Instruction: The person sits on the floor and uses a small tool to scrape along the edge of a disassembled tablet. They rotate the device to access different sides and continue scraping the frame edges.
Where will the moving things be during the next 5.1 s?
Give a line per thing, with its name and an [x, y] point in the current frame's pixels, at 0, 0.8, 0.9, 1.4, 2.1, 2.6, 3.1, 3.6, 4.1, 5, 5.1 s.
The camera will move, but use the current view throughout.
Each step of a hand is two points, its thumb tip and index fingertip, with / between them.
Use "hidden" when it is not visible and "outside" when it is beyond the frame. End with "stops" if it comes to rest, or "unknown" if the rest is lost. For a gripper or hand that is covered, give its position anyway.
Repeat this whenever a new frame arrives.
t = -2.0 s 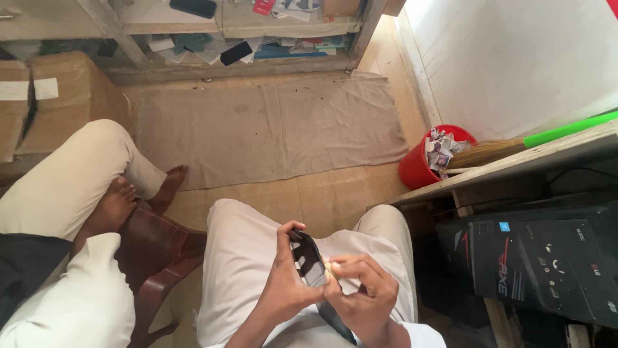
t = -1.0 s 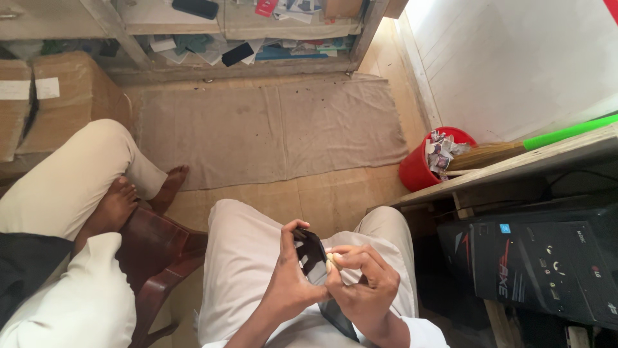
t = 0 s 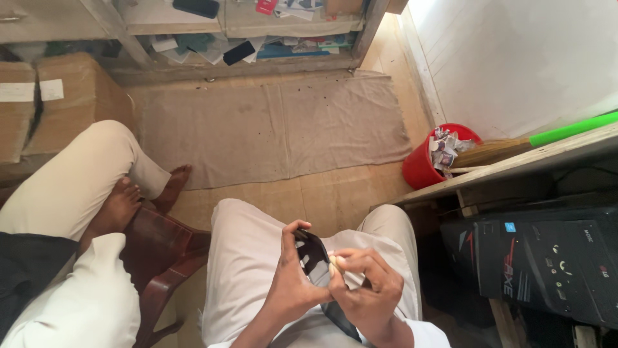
opened black tablet: [320, 276] [318, 277] [317, 276] [318, 276] [316, 275] [316, 274] [316, 273] [324, 295] [329, 302] [338, 290] [338, 289]
small cream-handled scraping tool: [333, 260] [331, 256] [329, 258] [332, 262] [328, 258] [327, 254] [326, 254] [371, 240] [368, 245] hidden hidden
left hand: [339, 285]/[307, 225] [337, 286]/[304, 225] [335, 286]/[302, 226] [334, 284]/[303, 225] [334, 281]/[301, 226] [336, 283]/[304, 225] [334, 284]/[303, 223] [326, 281]/[302, 221] [324, 285]/[316, 228] [345, 297]/[333, 235] [343, 294]/[333, 237]
right hand: [335, 268]/[341, 264] [336, 265]/[339, 259] [333, 266]/[337, 261] [336, 269]/[340, 266] [330, 264]/[334, 260] [332, 263]/[337, 259] [330, 260]/[334, 256] [374, 245]/[378, 236] [372, 247]/[371, 240] [362, 261]/[339, 245] [372, 235]/[352, 211]

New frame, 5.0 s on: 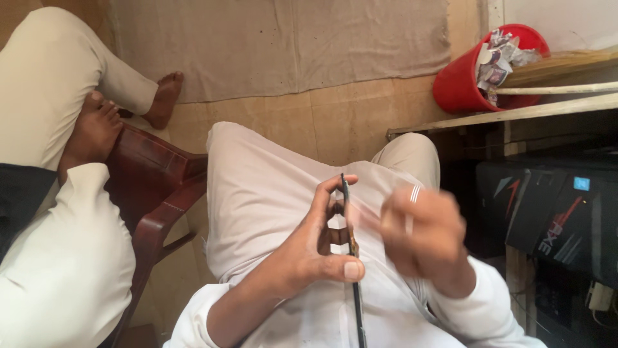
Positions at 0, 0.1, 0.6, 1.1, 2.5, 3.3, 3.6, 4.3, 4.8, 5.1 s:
opened black tablet: [353, 253] [354, 252] [351, 254] [339, 243] [332, 229] [336, 235] [336, 237] [334, 243] stops
small cream-handled scraping tool: hidden hidden hidden [366, 193] [349, 209] [354, 221] [350, 223] [345, 225] stops
left hand: [364, 272]/[350, 180] [362, 268]/[350, 181] [355, 231]/[341, 175] [341, 224]/[315, 162] [357, 235]/[302, 150] [362, 249]/[306, 154] [363, 252]/[309, 157] [359, 255]/[315, 171] stops
right hand: [389, 222]/[361, 205] [406, 190]/[386, 161] [383, 207]/[360, 182] [373, 199]/[369, 183] [352, 214]/[354, 200] [364, 231]/[361, 212] [360, 231]/[355, 213] [353, 236]/[355, 221] [351, 237]/[355, 226] [351, 238]/[352, 227]

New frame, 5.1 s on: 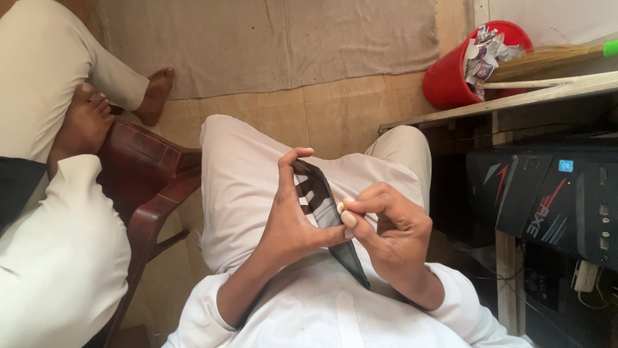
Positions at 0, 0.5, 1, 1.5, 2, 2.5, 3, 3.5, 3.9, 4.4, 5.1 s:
opened black tablet: [329, 220] [330, 221] [332, 221] [334, 222] [334, 222] [335, 221] [332, 221] [332, 222] [330, 222] [327, 221] [331, 233]
small cream-handled scraping tool: [341, 207] [343, 209] [344, 206] [345, 206] [343, 200] [342, 194] [339, 194] [340, 199] [338, 196] [338, 206] [382, 173]
left hand: [354, 231]/[310, 153] [352, 228]/[312, 154] [355, 230]/[314, 157] [356, 232]/[317, 159] [358, 231]/[317, 159] [357, 233]/[319, 156] [355, 234]/[317, 159] [354, 232]/[317, 159] [352, 232]/[315, 160] [349, 230]/[311, 160] [341, 221]/[306, 148]
right hand: [347, 214]/[348, 203] [347, 218]/[348, 209] [347, 213]/[350, 206] [349, 213]/[353, 204] [348, 208]/[352, 201] [347, 204]/[351, 198] [344, 202]/[348, 196] [344, 206]/[348, 202] [342, 204]/[346, 200] [340, 212]/[346, 207] [395, 178]/[391, 160]

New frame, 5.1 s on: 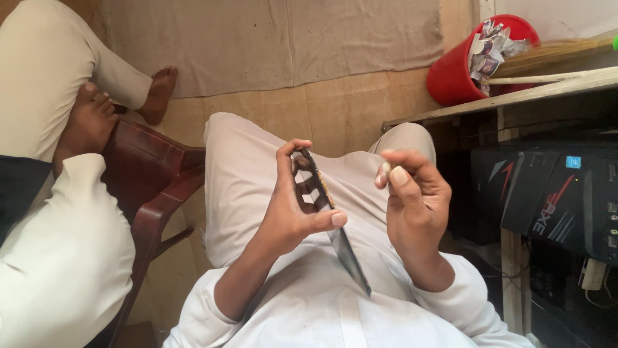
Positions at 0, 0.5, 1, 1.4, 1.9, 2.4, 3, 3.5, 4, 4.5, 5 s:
opened black tablet: [333, 229] [334, 242] [343, 249] [366, 250] [360, 235] [348, 230] [332, 230] [307, 231] [316, 222] [328, 227] [335, 229]
small cream-handled scraping tool: [385, 168] hidden hidden hidden hidden hidden [379, 193] [415, 172] [390, 179] [368, 185] [348, 190]
left hand: [344, 217]/[308, 144] [335, 220]/[326, 161] [351, 230]/[353, 175] [354, 282]/[377, 188] [354, 252]/[359, 173] [346, 214]/[338, 152] [315, 201]/[362, 164] [292, 175]/[382, 168] [302, 189]/[358, 147] [327, 216]/[326, 136] [332, 221]/[332, 144]
right hand: [398, 174]/[394, 155] [393, 188]/[379, 183] [384, 218]/[367, 196] [440, 251]/[433, 235] [399, 185]/[380, 157] [377, 198]/[361, 173] [386, 187]/[380, 160] [416, 170]/[420, 174] outside/[431, 336] unknown

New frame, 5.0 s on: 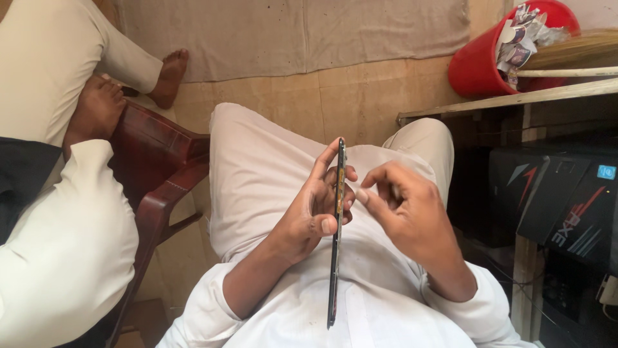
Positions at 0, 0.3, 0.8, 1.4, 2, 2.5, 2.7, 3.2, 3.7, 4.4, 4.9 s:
opened black tablet: [336, 232] [335, 222] [330, 223] [334, 219] [324, 220] [316, 229] [320, 231] [325, 227] [328, 187] [340, 140] [306, 123]
small cream-handled scraping tool: [353, 189] [382, 191] [372, 201] [386, 203] [391, 157] [417, 174] [414, 173] [369, 174] [405, 125] [442, 120] [412, 119]
left hand: [332, 227]/[339, 140] [330, 213]/[324, 136] [336, 211]/[305, 125] [331, 199]/[314, 134] [332, 186]/[360, 165] [326, 180]/[390, 207] [329, 182]/[389, 219] [333, 174]/[389, 213] [304, 145]/[374, 172] [334, 179]/[340, 138] [322, 146]/[322, 126]
right hand: [366, 196]/[371, 191] [384, 185]/[376, 172] [365, 208]/[344, 197] [371, 184]/[351, 163] [388, 163]/[394, 148] [431, 189]/[414, 165] [428, 183]/[409, 166] [369, 177]/[367, 166] [398, 126]/[394, 118] [439, 124]/[438, 114] [408, 129]/[416, 112]

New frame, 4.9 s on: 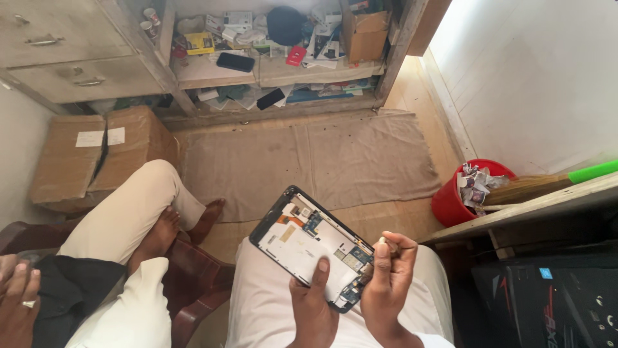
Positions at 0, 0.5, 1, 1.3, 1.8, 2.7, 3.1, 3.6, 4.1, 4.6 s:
opened black tablet: [314, 248] [300, 252] [303, 255] [299, 255] [295, 259] [299, 273] [300, 296] [305, 296] [293, 299] [320, 311]
small cream-handled scraping tool: [383, 242] [370, 248] [374, 257] [360, 265] [356, 273] [351, 291] [379, 308] hidden hidden hidden
left hand: [326, 264]/[325, 251] [329, 273]/[320, 257] [322, 276]/[319, 260] [321, 278]/[315, 261] [319, 279]/[312, 261] [316, 292]/[313, 275] [308, 313]/[310, 291] [307, 321]/[312, 292] [299, 324]/[303, 294] [323, 338]/[328, 307]
right hand: [382, 249]/[386, 238] [370, 252]/[373, 241] [369, 263]/[373, 250] [356, 272]/[361, 259] [351, 282]/[356, 271] [349, 300]/[350, 281] [381, 307]/[374, 300] [380, 310]/[393, 300] [424, 286]/[435, 289] [395, 277]/[393, 275]

